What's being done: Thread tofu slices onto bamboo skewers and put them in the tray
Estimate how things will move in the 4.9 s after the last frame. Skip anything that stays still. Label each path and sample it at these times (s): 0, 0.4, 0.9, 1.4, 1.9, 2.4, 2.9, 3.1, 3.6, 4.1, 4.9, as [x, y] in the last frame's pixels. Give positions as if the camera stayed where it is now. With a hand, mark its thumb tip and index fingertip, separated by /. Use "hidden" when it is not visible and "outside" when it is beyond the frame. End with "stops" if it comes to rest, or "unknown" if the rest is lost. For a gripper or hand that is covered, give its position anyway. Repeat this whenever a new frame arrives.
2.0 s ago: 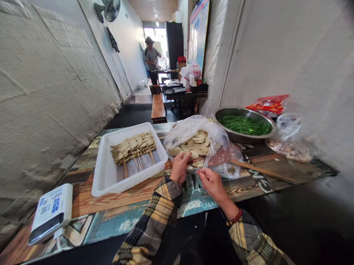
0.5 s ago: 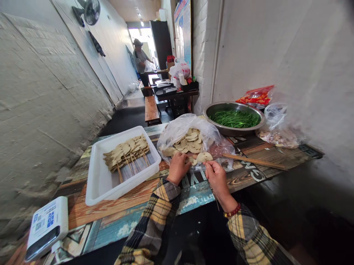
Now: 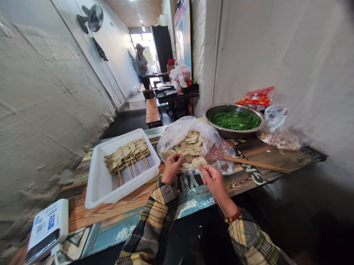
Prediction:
bamboo skewer: [201, 170] [192, 175] stops
beige tofu slice: [199, 162] [191, 170] stops
left hand: [185, 157]/[184, 158] [181, 154]/[178, 153] [180, 155]/[177, 152] [181, 156]/[180, 154] [183, 156]/[182, 154] [182, 156]/[180, 155] [180, 155]/[179, 158] stops
right hand: [201, 169]/[198, 172] [195, 175]/[193, 179] [195, 174]/[193, 178] [194, 175]/[193, 179] [195, 174]/[193, 178] [195, 174]/[193, 177] stops

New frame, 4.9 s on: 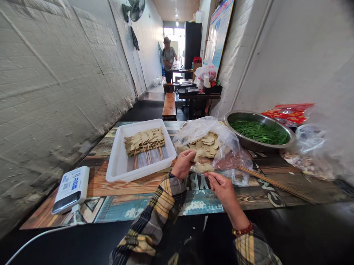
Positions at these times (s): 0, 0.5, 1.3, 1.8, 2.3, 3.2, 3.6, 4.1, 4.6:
beige tofu slice: [196, 155] [197, 154] [198, 155] [196, 155] [196, 155] [196, 155] [198, 155] [201, 157] [204, 156]
left hand: [198, 152]/[196, 156] [198, 153]/[198, 156] [195, 154]/[198, 154] [198, 152]/[196, 155] [197, 152]/[193, 155] [197, 152]/[196, 155] [198, 153]/[197, 157] [202, 156]/[200, 160] [205, 158]/[204, 158]

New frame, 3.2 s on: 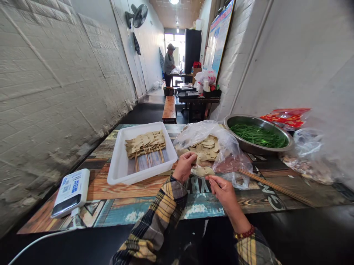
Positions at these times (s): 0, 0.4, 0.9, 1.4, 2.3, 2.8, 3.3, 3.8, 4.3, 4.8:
bamboo skewer: [206, 177] [207, 177] [207, 176] [212, 176] [206, 176] [206, 176] [207, 176] [215, 174] [227, 176] [227, 176]
beige tofu slice: [204, 172] [204, 171] [206, 170] [209, 169] [205, 168] [205, 168] [206, 169] [215, 167] [228, 168] [228, 168]
beige tofu slice: [197, 158] [199, 158] [202, 160] [205, 159] [202, 159] [203, 160] [205, 162] [213, 160] [229, 161] [228, 160]
left hand: [199, 155]/[197, 158] [199, 156]/[198, 159] [203, 158]/[201, 163] [206, 161]/[205, 161] [201, 155]/[200, 160] [203, 157]/[201, 164] [206, 159]/[203, 165] [201, 154]/[201, 156] [189, 153]/[190, 151] [186, 157]/[187, 151]
right hand: [209, 179]/[204, 178] [209, 178]/[204, 178] [210, 177]/[205, 178] [212, 175]/[207, 177] [207, 177]/[203, 179] [208, 178]/[205, 182] [209, 176]/[206, 180] [216, 174]/[212, 174] [230, 174]/[225, 174] unknown

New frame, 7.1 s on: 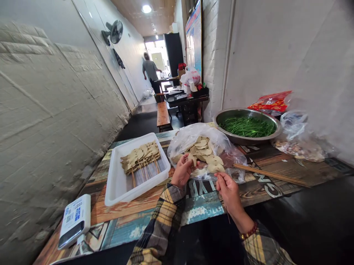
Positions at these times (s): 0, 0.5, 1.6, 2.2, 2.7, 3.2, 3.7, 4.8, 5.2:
bamboo skewer: [217, 175] [213, 177] [205, 182] stops
beige tofu slice: [216, 169] [210, 170] [202, 177] stops
beige tofu slice: [214, 161] [208, 163] [200, 171] stops
right hand: [218, 175]/[214, 176] [213, 177]/[210, 179] [206, 183]/[203, 186] [206, 182]/[202, 187] [205, 183]/[202, 186] [206, 182]/[202, 185] [207, 183]/[203, 186] stops

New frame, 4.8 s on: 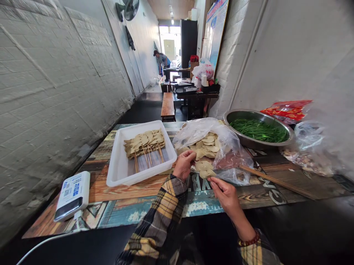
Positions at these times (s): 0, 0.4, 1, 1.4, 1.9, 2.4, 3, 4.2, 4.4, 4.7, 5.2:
beige tofu slice: [207, 174] [208, 173] [207, 172] [207, 172] [208, 168] [206, 164] [207, 165] [204, 171] stops
beige tofu slice: [204, 167] [205, 166] [205, 165] [205, 165] [207, 161] [205, 159] [207, 160] [203, 165] stops
beige tofu slice: [199, 155] [201, 155] [201, 154] [200, 155] [202, 156] [203, 156] [204, 157] [201, 162] [202, 161] stops
left hand: [198, 153]/[196, 155] [199, 154]/[198, 155] [199, 154]/[198, 155] [199, 155]/[197, 156] [199, 151]/[200, 154] [205, 155]/[205, 157] [207, 156]/[208, 157] [198, 151]/[196, 155] [200, 152]/[196, 158] [202, 153]/[199, 157] [201, 153]/[200, 157]
right hand: [211, 183]/[207, 180] [211, 181]/[207, 181] [210, 179]/[206, 181] stops

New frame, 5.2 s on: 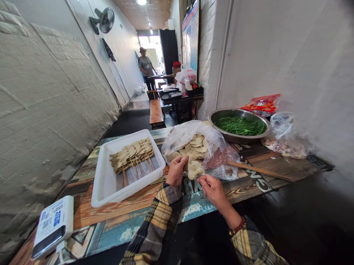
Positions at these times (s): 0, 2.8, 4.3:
bamboo skewer: [199, 179] [219, 172] [209, 185]
beige tofu slice: [195, 174] [217, 166] [205, 181]
beige tofu slice: [195, 168] [215, 159] [200, 175]
beige tofu slice: [194, 163] [214, 151] [195, 169]
right hand: [200, 179]/[198, 184] [221, 173]/[215, 176] [210, 186]/[207, 189]

